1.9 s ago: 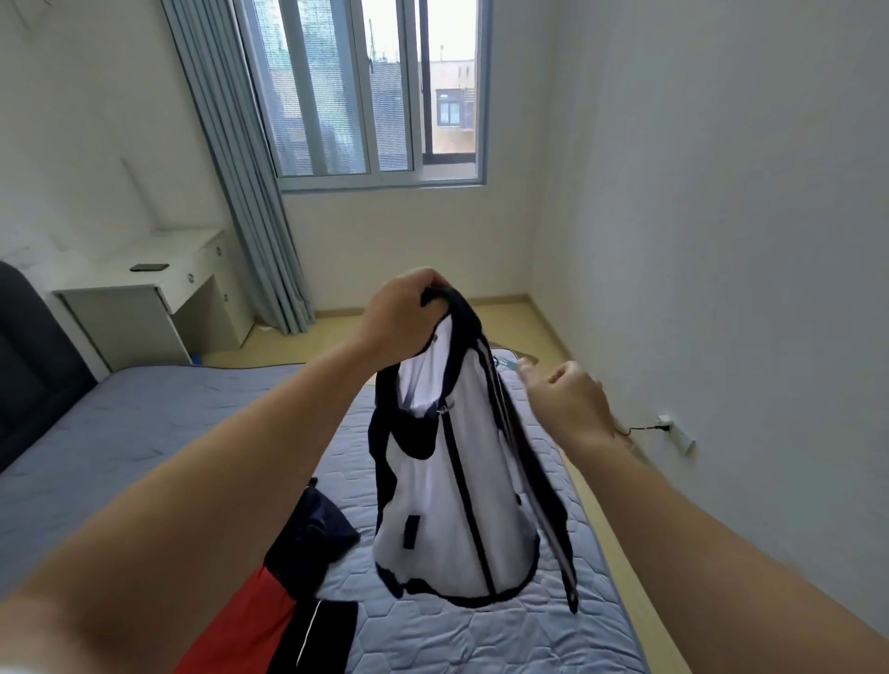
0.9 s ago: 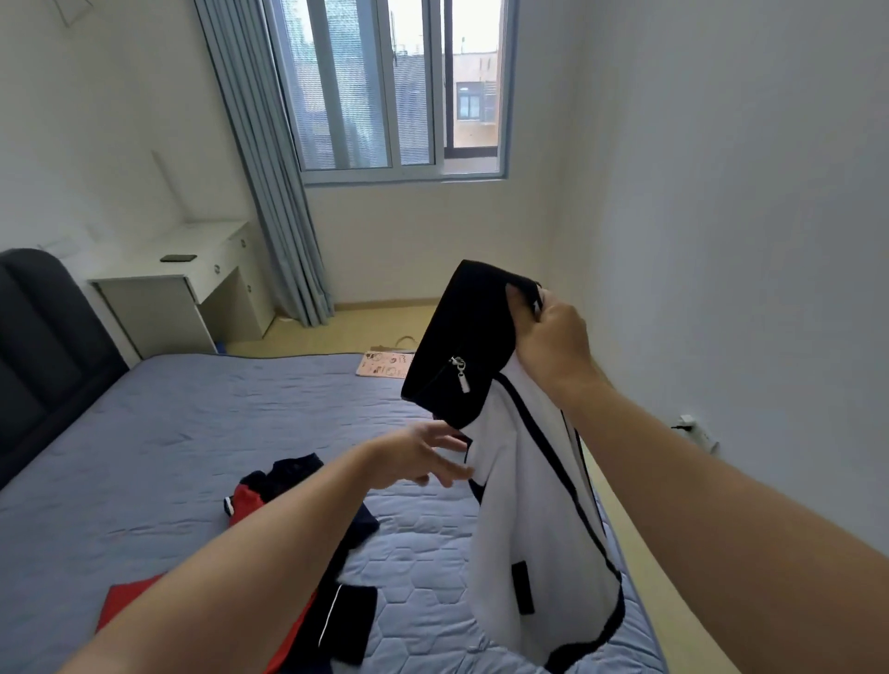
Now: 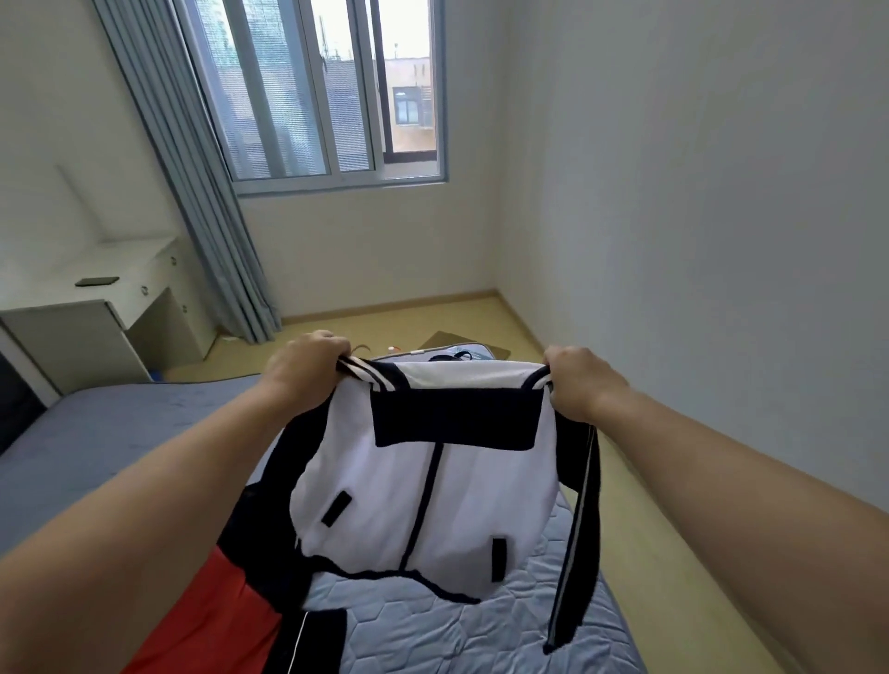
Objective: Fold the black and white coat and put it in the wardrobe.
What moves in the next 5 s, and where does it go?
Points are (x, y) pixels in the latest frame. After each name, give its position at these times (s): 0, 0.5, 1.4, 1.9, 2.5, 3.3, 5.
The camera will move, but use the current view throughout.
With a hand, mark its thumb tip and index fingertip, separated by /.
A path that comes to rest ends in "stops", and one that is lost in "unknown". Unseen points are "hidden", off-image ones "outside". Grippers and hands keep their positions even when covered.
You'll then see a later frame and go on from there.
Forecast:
black and white zip-up coat: (433, 479) (453, 470) (472, 463) (487, 510) (504, 630) (471, 591) (467, 565)
left hand: (342, 360)/(345, 360) (328, 387)/(322, 387) (319, 384)/(343, 378) (304, 504)/(313, 502) (358, 524)/(326, 550) (393, 506)/(366, 526) (580, 595)/(579, 592)
right hand: (561, 383)/(555, 377) (542, 355)/(557, 365) (595, 371)/(577, 362) (604, 444)/(604, 453) (562, 485)/(570, 483) (522, 493)/(526, 491) (535, 504)/(545, 516)

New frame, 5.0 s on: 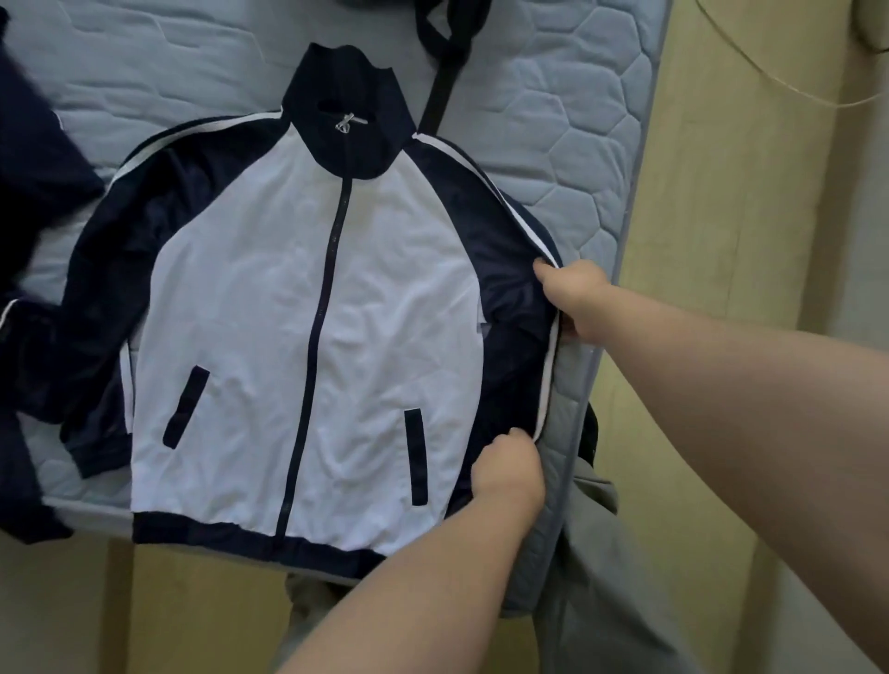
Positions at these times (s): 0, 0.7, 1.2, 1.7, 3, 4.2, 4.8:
black and white zip-up coat: (317, 333) (291, 348) (290, 343) (303, 345) (308, 339) (286, 343) (230, 320)
left hand: (510, 463)/(515, 450) (320, 395)/(335, 379) (221, 491)/(227, 474) (249, 537)/(259, 515) (309, 455)/(324, 394) (162, 478)/(159, 478) (95, 429)/(84, 433)
right hand: (537, 258)/(552, 279) (417, 204)/(432, 194) (393, 364)/(391, 334) (424, 367)/(428, 339) (333, 258)/(360, 212) (293, 461)/(286, 443) (118, 392)/(115, 377)

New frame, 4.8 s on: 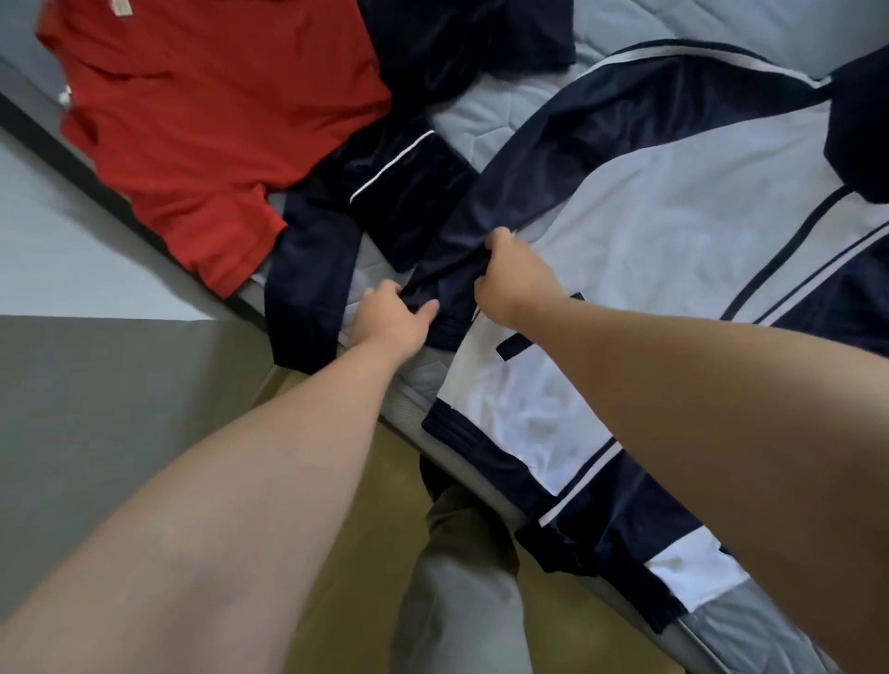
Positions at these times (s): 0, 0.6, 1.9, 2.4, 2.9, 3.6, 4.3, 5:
black and white zip-up coat: (681, 271) (719, 360) (737, 320) (723, 320) (719, 326) (713, 332) (721, 339) (728, 337)
left hand: (429, 298)/(399, 293) (623, 433)/(620, 411) (552, 436)/(561, 399) (512, 400)/(493, 380) (520, 414)/(493, 379) (582, 350)/(552, 353) (613, 346)/(608, 333) (612, 199)/(622, 188)
right hand: (489, 277)/(490, 259) (655, 200)/(623, 245) (658, 353)/(660, 360) (662, 333)/(658, 349) (669, 371)/(663, 382) (676, 389)/(658, 395) (630, 493)/(629, 495) (698, 487)/(683, 492)

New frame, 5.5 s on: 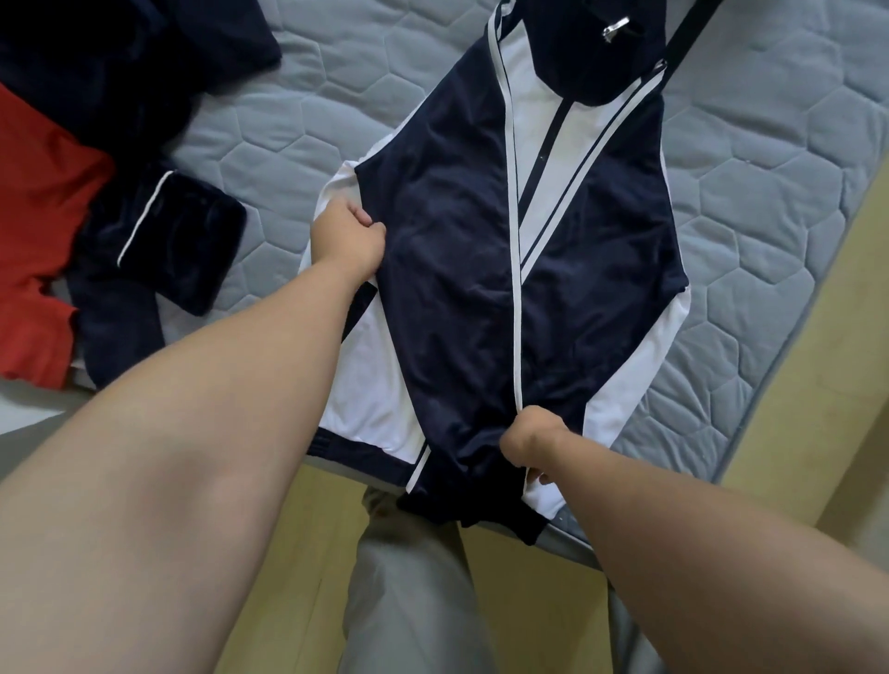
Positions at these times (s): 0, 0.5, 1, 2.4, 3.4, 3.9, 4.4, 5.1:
black and white zip-up coat: (503, 278) (498, 274) (496, 279) (494, 289) (519, 279) (531, 264) (530, 254) (517, 265)
left hand: (375, 229)/(365, 225) (437, 454)/(429, 446) (363, 402)/(366, 402) (337, 400)/(325, 374) (522, 4)/outside outside (568, 24)/(559, 9) (519, 8)/outside
right hand: (518, 437)/(523, 436) (518, 435)/(519, 432) (517, 447)/(517, 449) (522, 466)/(543, 438) (666, 56)/(673, 87) (642, 29)/outside (616, 28)/(617, 10) (658, 77)/(673, 61)

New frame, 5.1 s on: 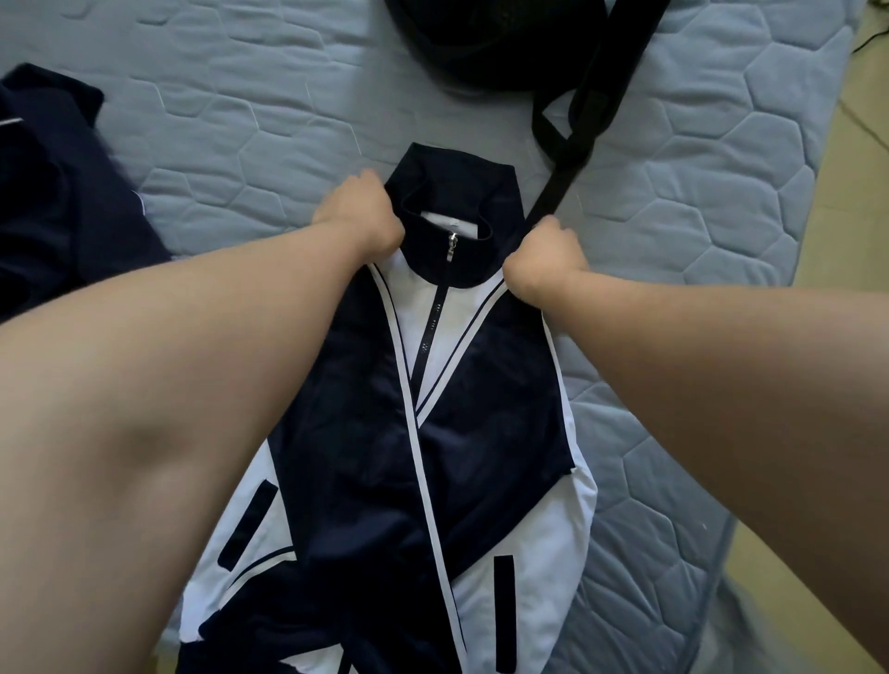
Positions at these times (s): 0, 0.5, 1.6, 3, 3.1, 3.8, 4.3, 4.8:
black and white zip-up coat: (414, 452) (412, 460) (339, 571) (356, 545) (359, 541) (363, 535) (359, 559) (357, 536)
left hand: (379, 219)/(371, 203) (350, 247)/(364, 231) (225, 646)/(251, 626) (303, 640)/(254, 604) (306, 638)/(255, 604) (330, 656)/(326, 579) (336, 633)/(349, 585) (361, 609)/(370, 556)
right hand: (525, 257)/(542, 236) (535, 246)/(523, 243) outside outside outside outside (499, 628)/(483, 597) (538, 518)/(543, 487)

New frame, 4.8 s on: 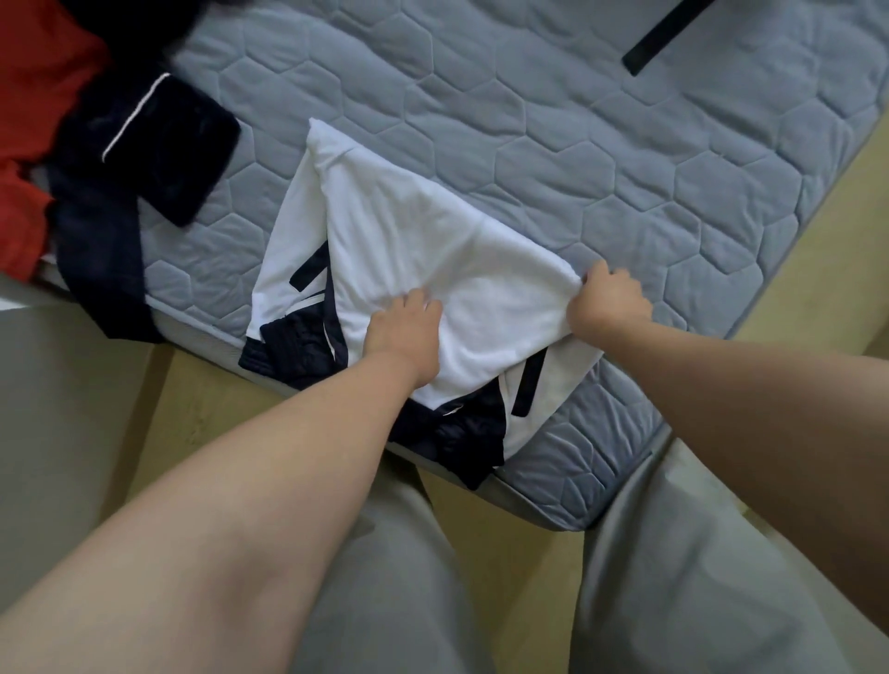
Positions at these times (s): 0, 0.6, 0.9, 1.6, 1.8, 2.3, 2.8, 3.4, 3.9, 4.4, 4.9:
black and white zip-up coat: (424, 285) (413, 304) (403, 305) (414, 303) (401, 297) (468, 356) (495, 355) (495, 350) (521, 347) (521, 349) (507, 357)
left hand: (420, 338)/(430, 306) (375, 340)/(382, 324) (348, 366)/(335, 348) (288, 323)/(263, 327) (284, 334)/(260, 341) (365, 442)/(338, 442) (489, 492)/(496, 473) (509, 449)/(496, 423) (514, 365)/(488, 343) (499, 225)/(490, 228) (501, 241)/(494, 261)
right hand: (586, 299)/(592, 283) (463, 264)/(454, 242) (430, 245)/(433, 227) (298, 150)/(321, 153) (303, 121)/(324, 131) (449, 165)/(449, 159) (614, 302)/(611, 290) (618, 300)/(623, 287) (555, 255)/(557, 249) (529, 250)/(542, 254) (558, 296)/(585, 277)

